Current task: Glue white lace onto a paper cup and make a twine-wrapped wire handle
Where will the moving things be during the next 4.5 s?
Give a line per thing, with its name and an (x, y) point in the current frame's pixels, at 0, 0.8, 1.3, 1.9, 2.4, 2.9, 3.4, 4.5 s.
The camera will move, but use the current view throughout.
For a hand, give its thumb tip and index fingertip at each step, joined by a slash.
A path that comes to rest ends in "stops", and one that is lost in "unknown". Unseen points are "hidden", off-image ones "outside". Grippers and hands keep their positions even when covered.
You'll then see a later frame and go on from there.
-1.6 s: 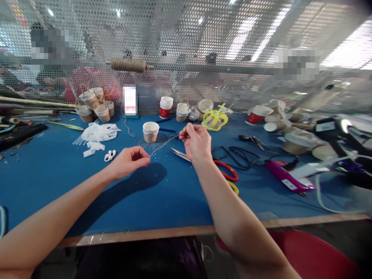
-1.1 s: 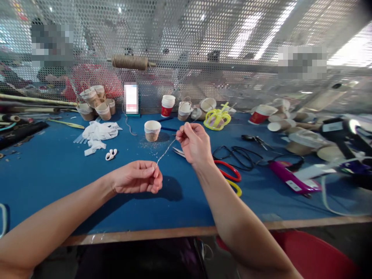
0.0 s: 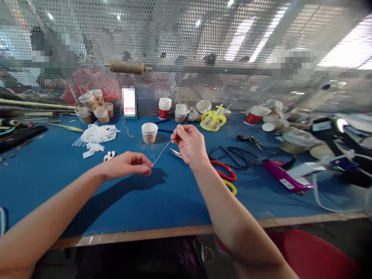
thin twisted metal wire: (169, 143) (166, 129) (169, 138) (162, 133) (166, 133) (163, 137) stops
left hand: (150, 170)/(152, 170) (152, 171)/(146, 175) (152, 173)/(146, 177) (152, 172)/(147, 177) (153, 173)/(148, 178) (152, 171)/(147, 178) (151, 174)/(148, 182) (150, 174)/(149, 182)
right hand: (176, 124)/(180, 130) (146, 156)/(151, 155) (149, 162)/(153, 162) (148, 159)/(155, 160) (149, 157)/(155, 160) (146, 160)/(152, 162) stops

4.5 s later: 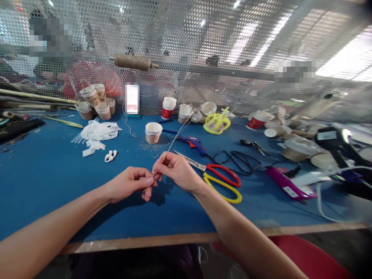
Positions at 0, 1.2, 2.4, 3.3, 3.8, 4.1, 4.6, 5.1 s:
thin twisted metal wire: (173, 142) (174, 156) (205, 156) (198, 142) (182, 141) (180, 146) (160, 157) (161, 157)
left hand: (156, 179)/(154, 187) (159, 154)/(158, 148) (164, 152)/(159, 151) (160, 153)/(156, 134) (160, 150)/(156, 154) (161, 157)/(156, 157) (161, 156)/(155, 165) (157, 157)/(155, 162)
right hand: (152, 165)/(158, 167) (174, 150)/(163, 161) (166, 151)/(166, 156) (170, 143)/(173, 146) (160, 146)/(161, 150) (160, 151)/(161, 155) stops

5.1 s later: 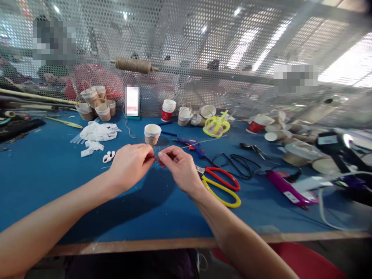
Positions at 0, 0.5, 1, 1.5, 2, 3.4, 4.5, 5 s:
thin twisted metal wire: (158, 158) (158, 157) (158, 157) (159, 160) (160, 159) (165, 154) (162, 155) (161, 158)
left hand: (154, 158)/(152, 163) (157, 162)/(153, 165) (155, 163)/(151, 166) (156, 163)/(155, 167) (163, 167)/(152, 166) (161, 161)/(163, 161) (158, 157)/(155, 158) (156, 157)/(158, 161)
right hand: (158, 153)/(160, 157) (161, 151)/(161, 153) (157, 156)/(159, 156) (160, 156)/(161, 158) (160, 155)/(162, 157) (169, 147)/(171, 150) (167, 150)/(168, 154) (166, 153)/(165, 154)

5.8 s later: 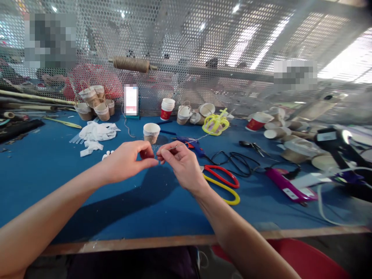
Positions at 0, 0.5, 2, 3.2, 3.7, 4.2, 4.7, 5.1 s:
thin twisted metal wire: (166, 152) (159, 158) (164, 155) (167, 150) stops
left hand: (157, 160)/(151, 162) (160, 167)/(149, 167) (165, 166)/(152, 168) (157, 158)/(161, 164) (165, 164)/(153, 170) (160, 157)/(162, 168) (155, 162)/(149, 167) (161, 161)/(153, 170)
right hand: (161, 150)/(162, 152) (160, 152)/(164, 153) (165, 148)/(167, 151) (171, 143)/(174, 146) (170, 145)/(173, 147) (170, 143)/(173, 147) (166, 146)/(168, 149) (171, 143)/(175, 146)

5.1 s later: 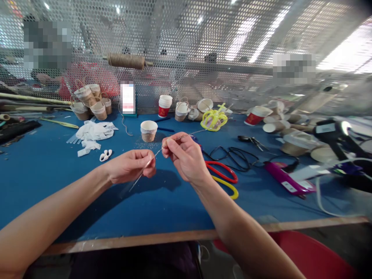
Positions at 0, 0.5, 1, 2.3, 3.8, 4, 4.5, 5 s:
left hand: (157, 159)/(149, 167) (154, 157)/(158, 163) (150, 161)/(144, 164) (149, 157)/(145, 163) (153, 162)/(147, 165) (157, 162)/(151, 167) (151, 163)/(155, 166) (155, 162)/(148, 166)

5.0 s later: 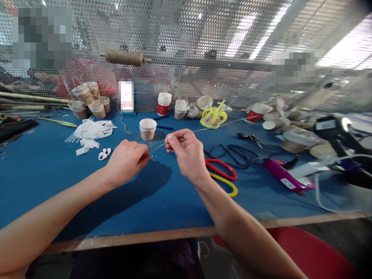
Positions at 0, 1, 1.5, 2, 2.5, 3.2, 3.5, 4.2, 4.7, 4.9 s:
thin twisted metal wire: (167, 142) (167, 141) (167, 139) (168, 138) (168, 139) (170, 139) (172, 135) stops
left hand: (154, 160)/(147, 164) (152, 160)/(147, 165) (156, 161)/(151, 169) (150, 153)/(155, 161) (151, 162)/(146, 164) (157, 165)/(145, 166) (152, 150)/(152, 162) (155, 153)/(149, 164) (159, 169)/(149, 171) (156, 162)/(148, 164)
right hand: (168, 134)/(172, 138) (167, 134)/(170, 137) (171, 132)/(175, 135) (172, 131)/(176, 134) (168, 134)/(172, 136) (171, 132)/(174, 135) (178, 128)/(181, 131) stops

